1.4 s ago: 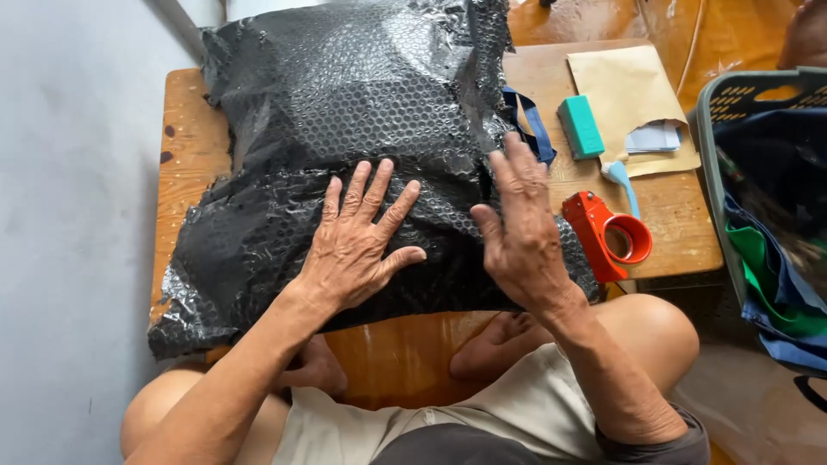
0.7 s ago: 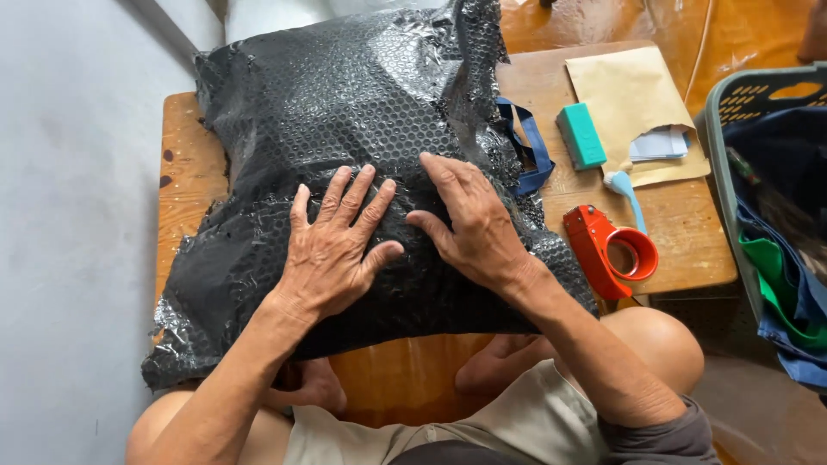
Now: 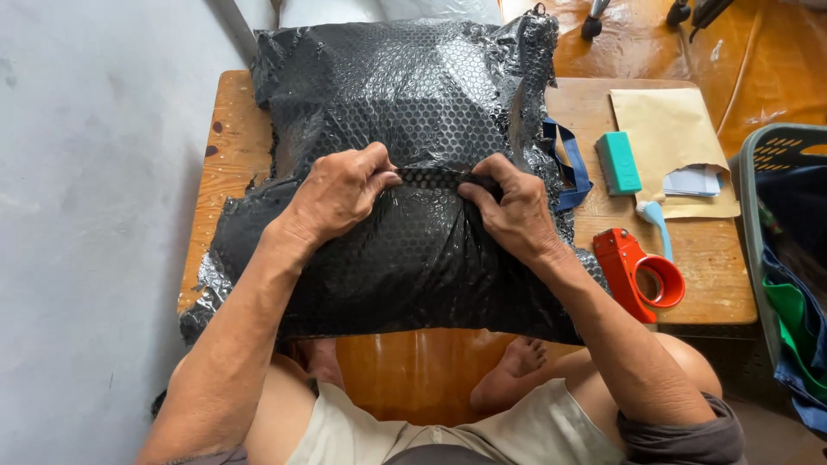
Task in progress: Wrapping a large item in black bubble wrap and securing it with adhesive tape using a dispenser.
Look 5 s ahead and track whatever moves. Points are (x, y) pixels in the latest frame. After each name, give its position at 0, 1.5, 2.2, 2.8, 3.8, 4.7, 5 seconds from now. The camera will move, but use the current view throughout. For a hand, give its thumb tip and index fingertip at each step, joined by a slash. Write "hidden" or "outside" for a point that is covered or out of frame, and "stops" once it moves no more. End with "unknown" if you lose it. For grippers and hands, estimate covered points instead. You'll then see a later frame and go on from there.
black bubble wrap around a large item: (401, 183) (401, 182) (374, 194) stops
red tape dispenser: (634, 275) (659, 252) (417, 191) (394, 204) (390, 207) (400, 202) (408, 202)
piece of clear tape: hidden hidden hidden hidden (362, 119) (374, 136) (380, 143)
left hand: (397, 176)/(382, 178) (424, 166)/(427, 171) (334, 105)/(403, 130) (381, 118)/(382, 121) (347, 80)/(325, 52) (388, 142)/(374, 108) (396, 176)/(410, 165)
right hand: (461, 188)/(474, 179) (636, 259)/(652, 262) (435, 202)/(434, 197) (410, 222)/(415, 218) (399, 226)/(395, 213) (390, 207)/(401, 219) (399, 207)/(405, 218)

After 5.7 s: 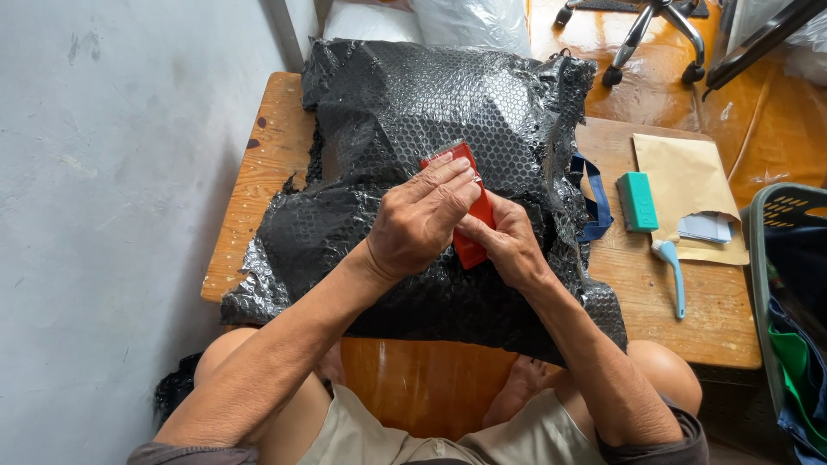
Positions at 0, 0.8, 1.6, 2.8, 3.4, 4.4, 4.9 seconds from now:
red tape dispenser: (464, 207) (461, 211) (482, 186) (632, 294) (645, 298) stops
piece of clear tape: (459, 165) (457, 172) hidden hidden (457, 146) (478, 179) (481, 180)
left hand: (461, 192)/(480, 184) (460, 200)/(472, 197) (441, 157)/(436, 135) (443, 188)/(431, 104) (353, 111)/(418, 102) (368, 128)/(440, 131) (444, 162)/(443, 121)
right hand: (451, 220)/(457, 229) (452, 224)/(456, 231) (498, 182)/(486, 201) (633, 247)/(661, 235) (484, 200)/(471, 195) (484, 175)/(500, 163) (500, 188)/(515, 167)

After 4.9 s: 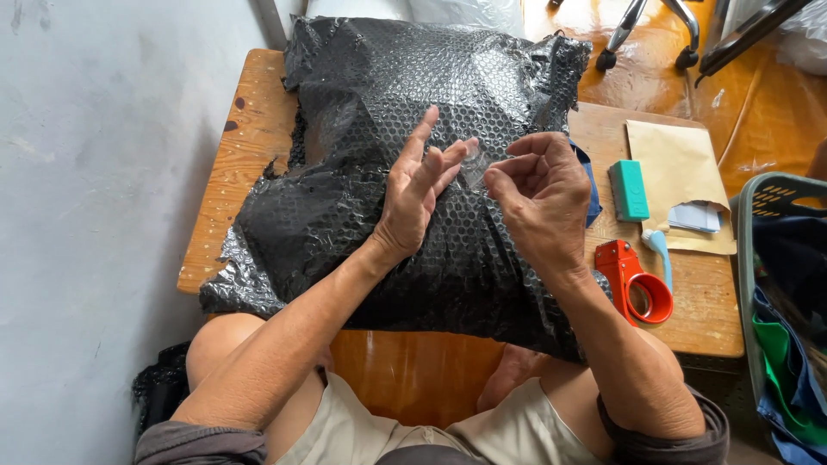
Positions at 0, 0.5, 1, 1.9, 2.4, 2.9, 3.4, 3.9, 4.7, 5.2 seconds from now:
piece of clear tape: (476, 165) (505, 176) (483, 150) (467, 151) (459, 159) (447, 169) (440, 172) (438, 178) (432, 167) (438, 176)
left hand: (438, 145)/(437, 104) (484, 203)/(482, 138) (467, 152)/(451, 121) (432, 189)/(425, 165) (433, 178)/(428, 169) (428, 168)/(423, 146) (426, 164)/(420, 143) (432, 173)/(419, 143) (418, 179)/(405, 145) (420, 180)/(434, 157)
right hand: (495, 174)/(510, 151) (521, 195)/(538, 124) (504, 154)/(520, 136) (483, 147)/(485, 150) (474, 159)/(481, 166) (462, 174)/(476, 190) (447, 179)/(471, 183) (436, 181)/(480, 138) (425, 142)/(487, 98) (433, 161)/(487, 107)

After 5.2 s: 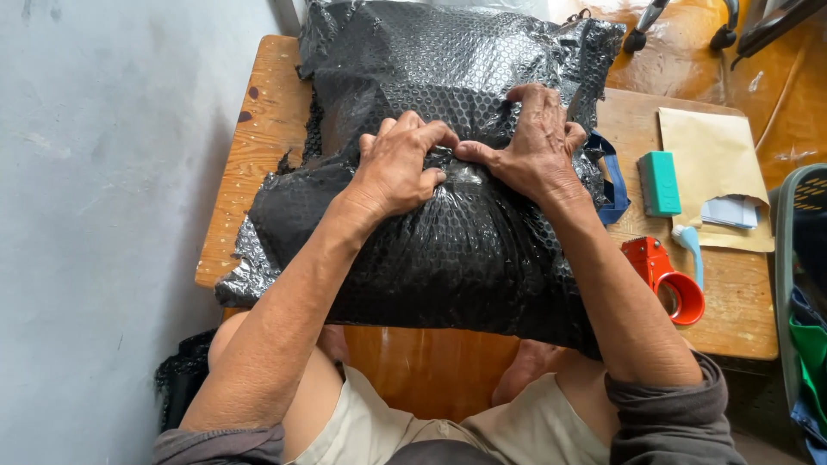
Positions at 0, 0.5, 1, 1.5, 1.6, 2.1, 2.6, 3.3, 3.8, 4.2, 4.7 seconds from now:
red tape dispenser: (663, 282) (663, 282) (663, 282) (663, 282) (663, 282) (663, 282) (659, 273) (617, 271) (580, 292) (583, 308) (571, 328)
left hand: (436, 171)/(451, 148) (450, 159)/(450, 142) (446, 167)/(447, 145) (450, 179)/(458, 152) (444, 180)/(451, 149) (505, 204)/(504, 153) (539, 248)/(550, 197) (544, 182)/(581, 179) (564, 233)/(532, 202) (567, 228)/(569, 223) (561, 237)/(549, 194)
right hand: (451, 151)/(508, 95) (475, 159)/(514, 115) (463, 171)/(502, 130) (446, 220)/(477, 156) (450, 221)/(485, 155) (670, 177)/(683, 160) (639, 279)/(656, 296) (632, 300)/(613, 275) (572, 312)/(570, 313) (582, 337)/(574, 314) (541, 367)/(558, 343)

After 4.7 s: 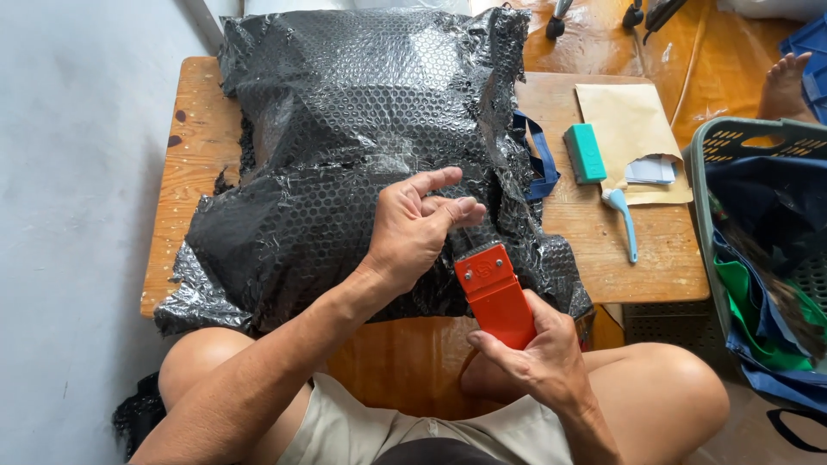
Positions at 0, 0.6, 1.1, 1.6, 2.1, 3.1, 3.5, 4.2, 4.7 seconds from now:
black bubble wrap around a large item: (362, 168) (362, 168) (362, 168) (362, 168) (362, 168) (374, 169) (375, 168) (381, 162) (383, 163)
red tape dispenser: (495, 296) (529, 306) (630, 225) (625, 231) stops
piece of clear tape: (473, 230) (496, 214) (523, 195) (525, 193) (527, 160) (483, 151) (475, 156) (461, 169) (456, 165)
left hand: (467, 208)/(457, 170) (542, 311)/(563, 298) (489, 218)/(481, 155) (428, 188)/(490, 157) (531, 213)/(516, 107) (454, 175)/(457, 147) (458, 171)/(456, 134) (453, 159)/(434, 77) (450, 151)/(410, 73)
right hand: (474, 338)/(489, 312) (508, 338)/(516, 326) (610, 234)/(627, 237) (576, 212)/(573, 199) (534, 169)/(542, 161) (491, 150)/(500, 138) (479, 163)/(489, 147) (466, 168)/(497, 132) (457, 150)/(501, 132)

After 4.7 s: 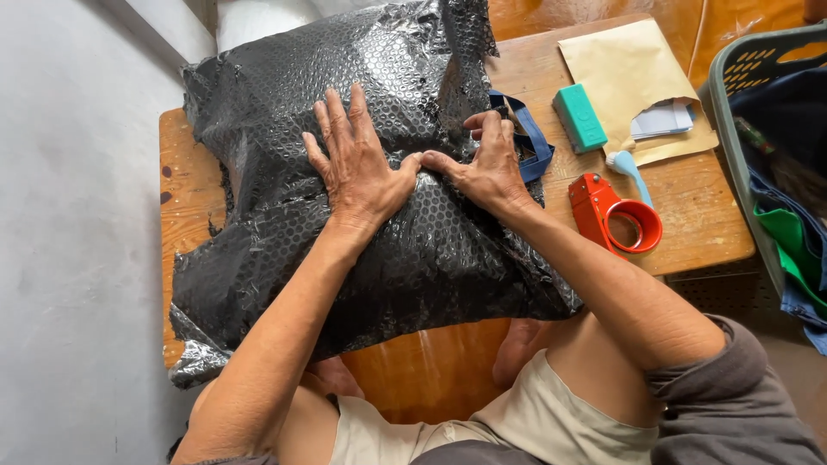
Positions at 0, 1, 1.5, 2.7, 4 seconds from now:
black bubble wrap around a large item: (362, 178) (351, 185) (351, 183) (328, 193) (316, 205)
left hand: (418, 156)/(353, 88) (420, 159)/(354, 85) (421, 154)/(354, 84) (224, 217)/(184, 189) (252, 227)/(238, 206)
right hand: (421, 156)/(468, 121) (407, 234)/(416, 191) (452, 174)/(464, 130) (459, 264)/(480, 189) (366, 270)/(369, 194)

